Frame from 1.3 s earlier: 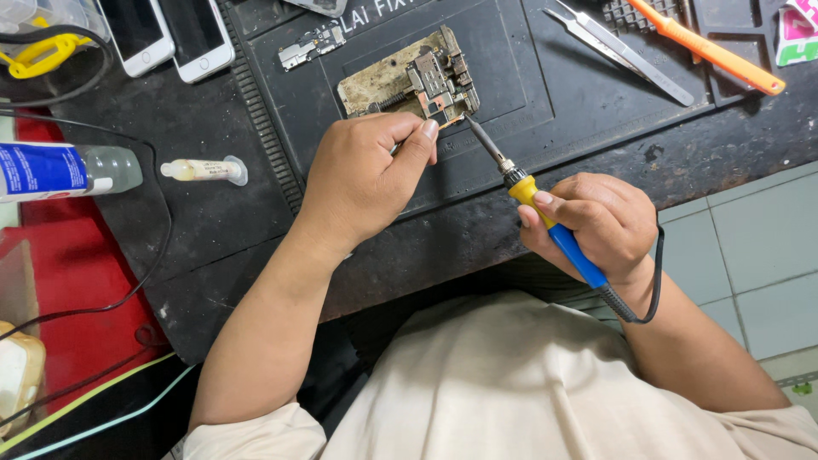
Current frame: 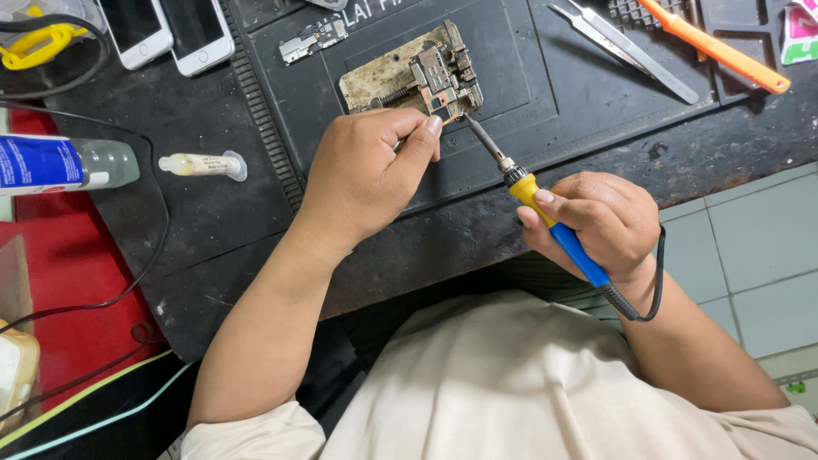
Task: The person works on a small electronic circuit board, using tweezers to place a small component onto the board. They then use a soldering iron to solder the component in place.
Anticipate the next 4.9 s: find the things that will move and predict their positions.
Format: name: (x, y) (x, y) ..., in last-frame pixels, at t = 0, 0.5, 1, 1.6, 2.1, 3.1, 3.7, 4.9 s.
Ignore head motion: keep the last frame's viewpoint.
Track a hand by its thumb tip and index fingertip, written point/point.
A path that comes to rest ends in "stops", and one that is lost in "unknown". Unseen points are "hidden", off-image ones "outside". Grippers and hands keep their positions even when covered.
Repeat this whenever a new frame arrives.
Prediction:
left hand: (435, 117)/(432, 161) (433, 111)/(435, 158) (433, 113)/(436, 161) (434, 112)/(439, 160) (433, 114)/(438, 159) (356, 84)/(374, 134) (435, 118)/(432, 163) (432, 121)/(427, 163)
right hand: (529, 206)/(541, 202) (528, 205)/(543, 202) (535, 204)/(547, 197) (532, 208)/(546, 199) (532, 201)/(546, 198) (529, 204)/(549, 199) (545, 206)/(565, 203) (530, 204)/(549, 204)

